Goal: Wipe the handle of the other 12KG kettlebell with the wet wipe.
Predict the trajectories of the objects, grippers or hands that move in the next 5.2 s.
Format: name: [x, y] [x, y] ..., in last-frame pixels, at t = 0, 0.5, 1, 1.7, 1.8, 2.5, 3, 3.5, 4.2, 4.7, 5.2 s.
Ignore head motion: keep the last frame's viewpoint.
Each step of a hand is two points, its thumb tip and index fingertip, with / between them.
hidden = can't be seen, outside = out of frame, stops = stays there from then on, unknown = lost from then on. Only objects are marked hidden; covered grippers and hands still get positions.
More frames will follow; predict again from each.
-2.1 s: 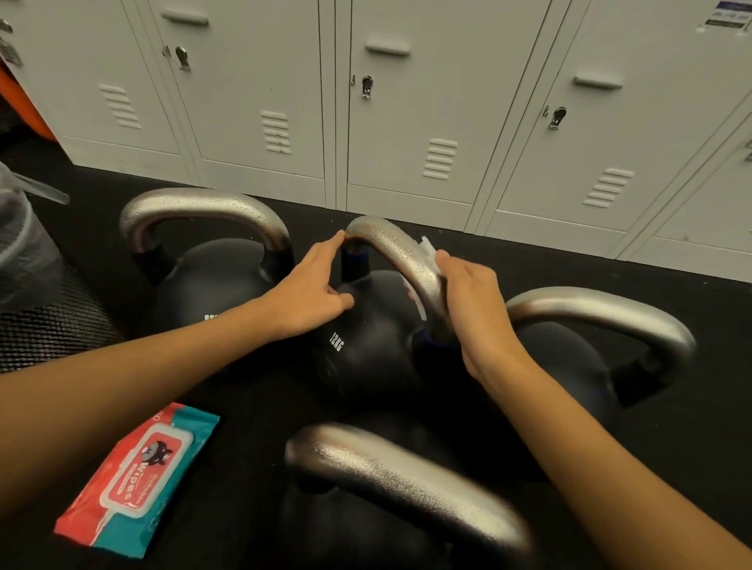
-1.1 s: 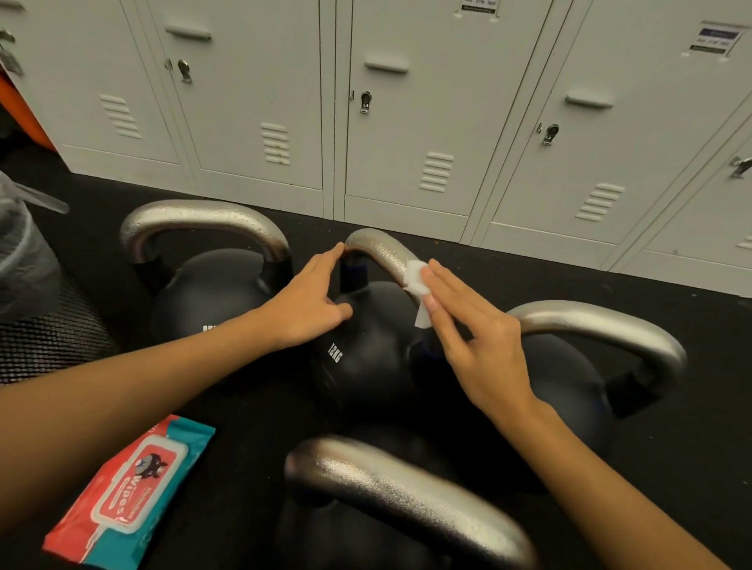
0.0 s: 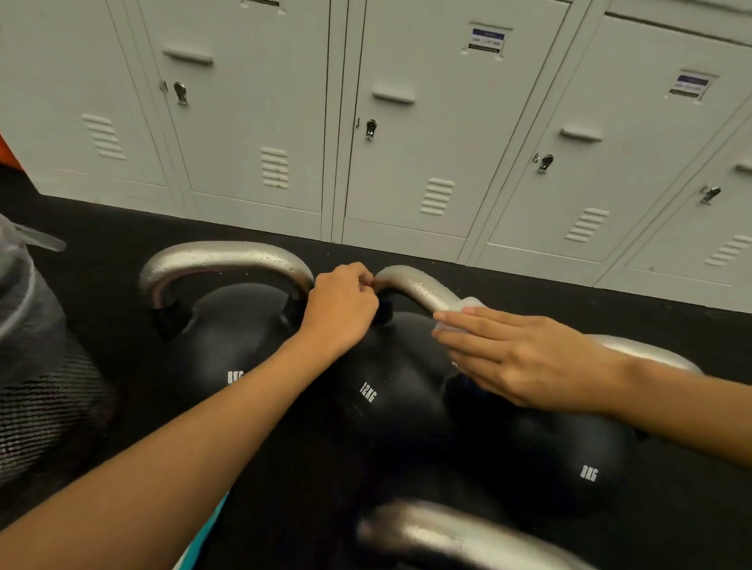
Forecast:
white wet wipe: [465, 306] [442, 287] [437, 300] [417, 274] [421, 278] [407, 277] [412, 292] [428, 300] [433, 276] [413, 273] [374, 303]
left hand: [363, 283]/[376, 277] [367, 280]/[377, 289] [390, 302]/[385, 277] [388, 310]/[386, 283] [388, 311]/[387, 283] [383, 307]/[384, 275] [378, 307]/[383, 274] [398, 266]/[411, 247] [429, 275]/[433, 264] [388, 285]/[414, 256] [366, 302]/[372, 269]
right hand: [462, 360]/[446, 336] [440, 344]/[434, 329] [451, 315]/[433, 274] [424, 270]/[407, 293] [431, 275]/[412, 298] [418, 271]/[403, 254] [419, 299]/[401, 278] [425, 312]/[421, 267] [457, 295]/[450, 262] [451, 297]/[434, 273] [438, 303]/[433, 273]

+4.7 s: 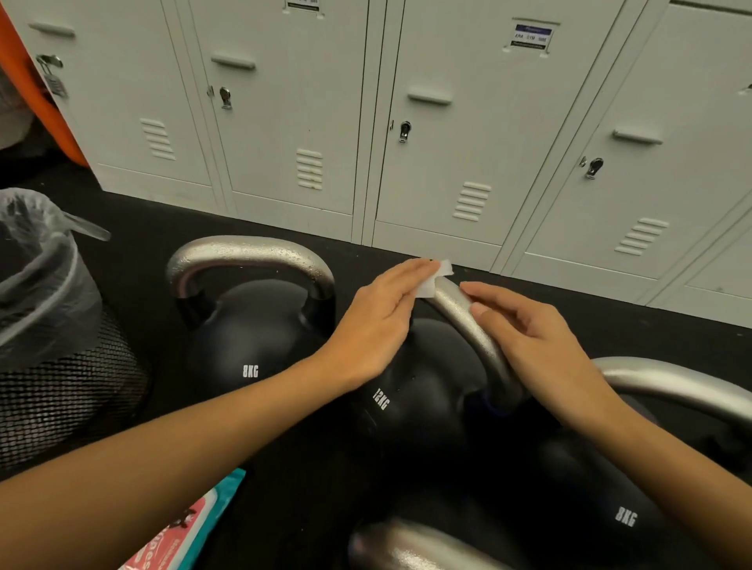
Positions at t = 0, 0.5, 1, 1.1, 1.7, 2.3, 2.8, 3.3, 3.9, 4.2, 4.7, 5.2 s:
white wet wipe: [434, 279] [393, 308] [439, 273] [433, 270] [403, 296] [388, 305] [404, 317] [415, 286] [405, 276] [413, 272] [425, 307] [429, 308]
left hand: [407, 290]/[436, 260] [385, 306]/[393, 272] [438, 246]/[457, 283] [434, 233]/[452, 287] [400, 283]/[410, 259] [393, 302]/[413, 273] [409, 319]/[399, 284] [413, 302]/[432, 255] [385, 268]/[405, 254] [381, 270]/[394, 247] [387, 284]/[404, 262] [388, 294]/[414, 264]
right hand: [473, 306]/[456, 280] [457, 311]/[455, 279] [458, 312]/[453, 280] [458, 313]/[455, 280] [461, 316]/[457, 279] [460, 317]/[458, 277] [463, 312]/[455, 282] [477, 262]/[459, 257] [424, 267]/[425, 282] [418, 264]/[443, 294] [419, 257]/[425, 291] [421, 243]/[408, 305]

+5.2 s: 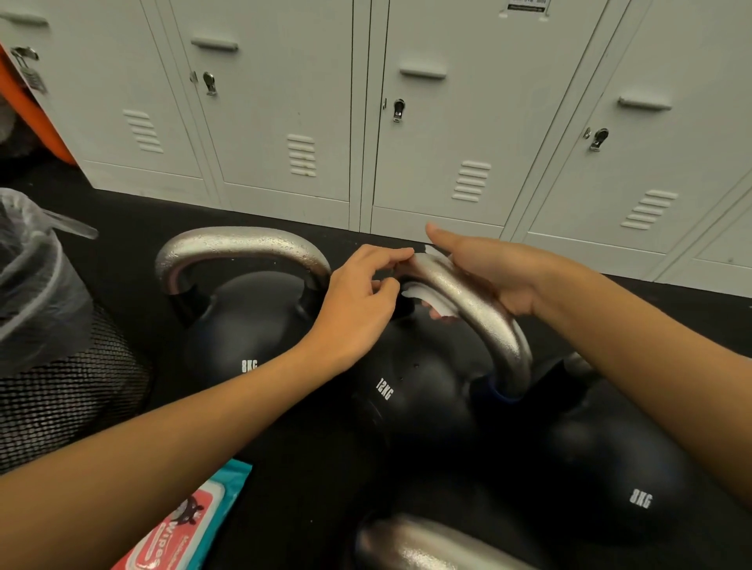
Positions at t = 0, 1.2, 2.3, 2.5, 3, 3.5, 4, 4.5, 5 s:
white wet wipe: [430, 294] [478, 336] [508, 364] [508, 337] [465, 313] [410, 281] [412, 277] [435, 280] [466, 309]
left hand: [387, 281]/[413, 248] [388, 289]/[412, 246] [393, 291]/[413, 248] [392, 292]/[414, 248] [372, 267]/[405, 245] [365, 258]/[390, 234] [354, 285]/[390, 251] [356, 303]/[403, 260] [364, 301]/[405, 261]
right hand: [419, 226]/[408, 291] [486, 285]/[442, 320] [550, 341]/[474, 338] [532, 316]/[481, 352] [478, 335]/[457, 290] [405, 307]/[395, 296] [418, 332]/[451, 305] [438, 342]/[471, 318] [478, 367]/[495, 351]

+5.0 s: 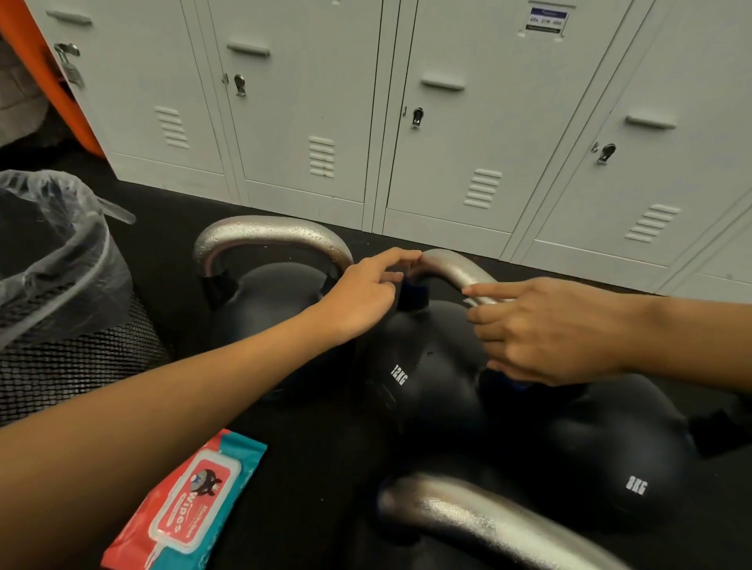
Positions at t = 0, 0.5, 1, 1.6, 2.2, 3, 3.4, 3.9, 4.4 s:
white wet wipe: [479, 302] hidden hidden [484, 365] [482, 301] [435, 275] [465, 297] [446, 277] [454, 292]
left hand: [384, 292]/[423, 256] [394, 292]/[425, 253] [397, 290]/[428, 254] [402, 292]/[427, 254] [400, 293]/[425, 254] [408, 286]/[422, 282] [438, 276]/[459, 273] [463, 291]/[466, 287] [443, 280]/[436, 269]
right hand: [489, 354]/[505, 343] [498, 353]/[505, 351] [504, 359]/[516, 339] [519, 387]/[508, 366] [486, 359]/[504, 341] [454, 318]/[463, 315] [458, 297]/[455, 270] [473, 278]/[461, 259] [471, 271]/[459, 257]

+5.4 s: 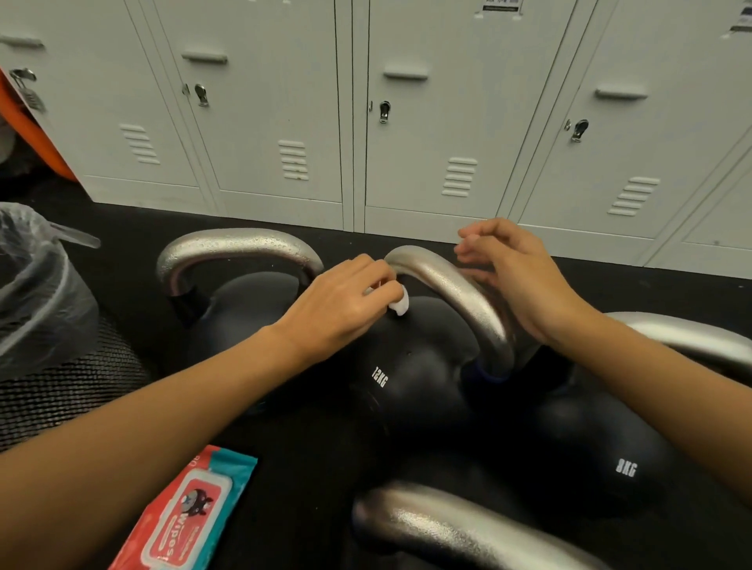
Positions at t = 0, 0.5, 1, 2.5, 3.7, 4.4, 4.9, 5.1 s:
white wet wipe: [398, 300] [402, 271] [389, 262] [404, 284] [390, 272] [388, 270] [400, 282] [393, 305]
left hand: [383, 294]/[390, 291] [389, 256]/[390, 264] [402, 297]/[383, 258] [387, 293]/[405, 291] [388, 332]/[417, 291] [394, 330]/[421, 287] [382, 301]/[404, 300] [381, 311]/[404, 298]
right hand: [465, 237]/[455, 236] [386, 242]/[404, 273] [389, 251]/[393, 261] [419, 254]/[408, 247] [422, 259]/[409, 255] stops

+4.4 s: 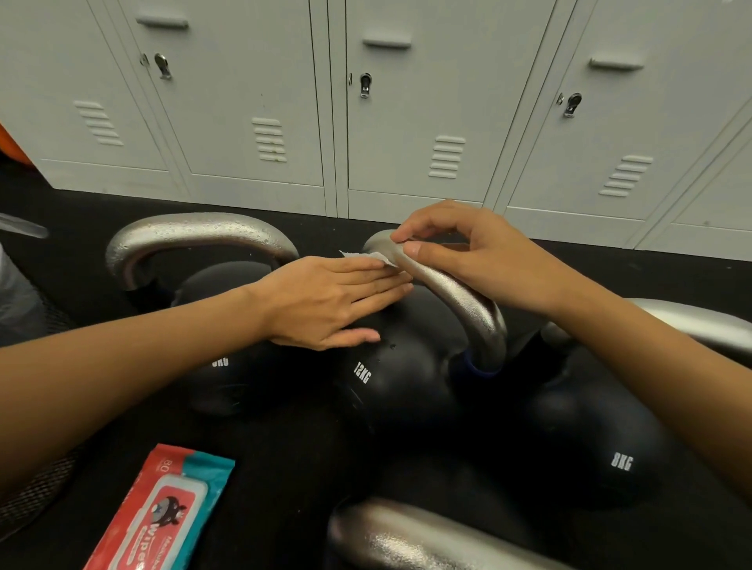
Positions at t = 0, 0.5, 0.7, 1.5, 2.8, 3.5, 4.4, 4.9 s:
white wet wipe: [370, 257] [383, 269] [376, 295] [360, 203] [370, 282] [385, 273] [353, 287] [378, 240]
left hand: [377, 322]/[406, 275] [364, 291]/[388, 289] [363, 302]/[388, 287] [320, 244]/[330, 195] [384, 377]/[368, 304] stops
right hand: [406, 249]/[390, 241] [405, 247]/[389, 239] [406, 243]/[390, 240] [365, 192]/[353, 195] [368, 275]/[348, 285] [353, 259]/[378, 264] [364, 279]/[358, 278] [362, 264]/[378, 244]

